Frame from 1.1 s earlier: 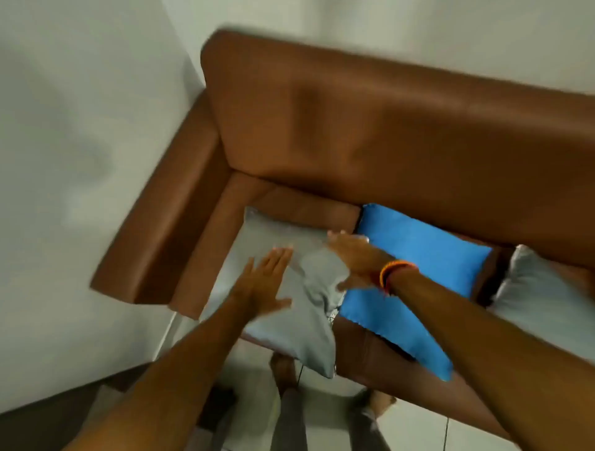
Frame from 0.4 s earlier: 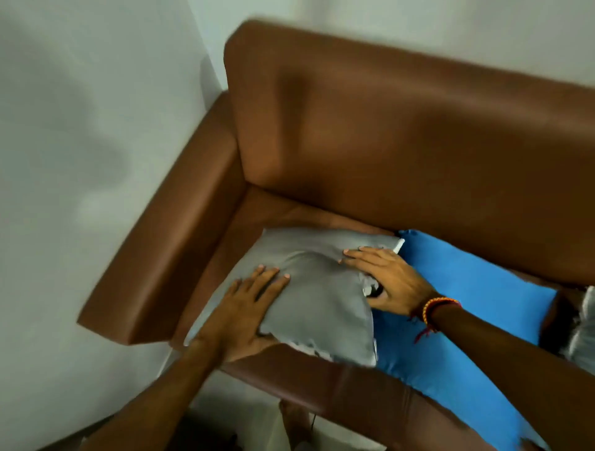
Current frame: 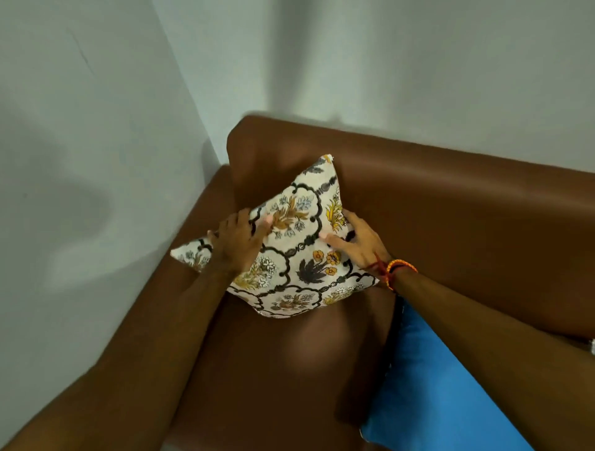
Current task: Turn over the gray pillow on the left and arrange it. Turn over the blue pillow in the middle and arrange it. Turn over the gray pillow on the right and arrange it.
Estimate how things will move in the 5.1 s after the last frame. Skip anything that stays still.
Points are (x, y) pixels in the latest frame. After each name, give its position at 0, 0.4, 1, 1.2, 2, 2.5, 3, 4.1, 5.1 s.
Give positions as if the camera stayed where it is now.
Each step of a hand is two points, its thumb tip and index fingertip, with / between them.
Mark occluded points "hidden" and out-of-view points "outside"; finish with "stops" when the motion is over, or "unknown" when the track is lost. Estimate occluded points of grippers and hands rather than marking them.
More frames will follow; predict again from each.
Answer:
navy fan-patterned pillow with blue back: (442, 395) (442, 395) (442, 395) (465, 395) (454, 278) (430, 271) (425, 269) stops
left hand: (271, 217)/(251, 211) (285, 227)/(253, 201) outside/(436, 421) (437, 428)/(444, 403) (497, 240)/(464, 236) (505, 253)/(451, 227) outside outside outside
right hand: (320, 234)/(335, 210) (311, 242)/(346, 201) (527, 427)/(549, 403) (546, 425)/(548, 422) (549, 296)/(567, 243) (535, 262)/(561, 235) outside outside outside

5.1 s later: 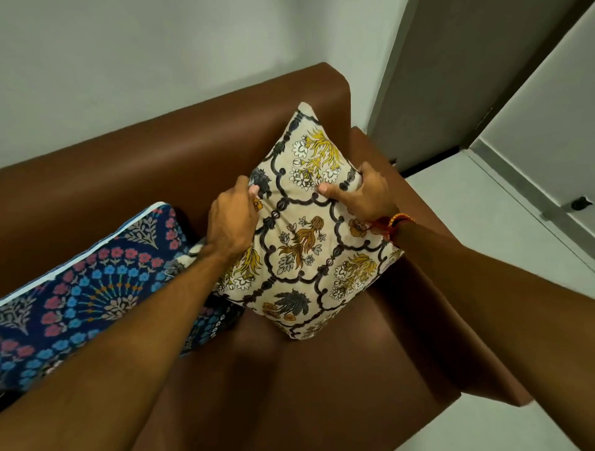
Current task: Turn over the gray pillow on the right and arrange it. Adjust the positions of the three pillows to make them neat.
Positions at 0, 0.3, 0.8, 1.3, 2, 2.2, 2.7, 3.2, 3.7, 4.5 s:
navy fan-patterned pillow with blue back: (102, 298) (102, 298) (125, 306) (101, 317) (71, 326) (49, 341) (39, 341) (13, 349) stops
cream floral pillow with gray back: (297, 232) (304, 239) (318, 234) (318, 234) (318, 234) (318, 234) (318, 234) (311, 245) (294, 248) (7, 416)
left hand: (254, 189)/(249, 187) (289, 193)/(270, 170) (141, 229)/(106, 204) (21, 359)/outside outside outside outside (206, 273)/(191, 235) (250, 260)/(232, 225) outside
right hand: (318, 185)/(349, 182) (323, 183)/(347, 159) (203, 226)/(221, 177) (73, 365)/(112, 256) (23, 333)/(65, 261) outside (27, 309)/(48, 257) (231, 251)/(238, 213) (288, 223)/(319, 191) outside

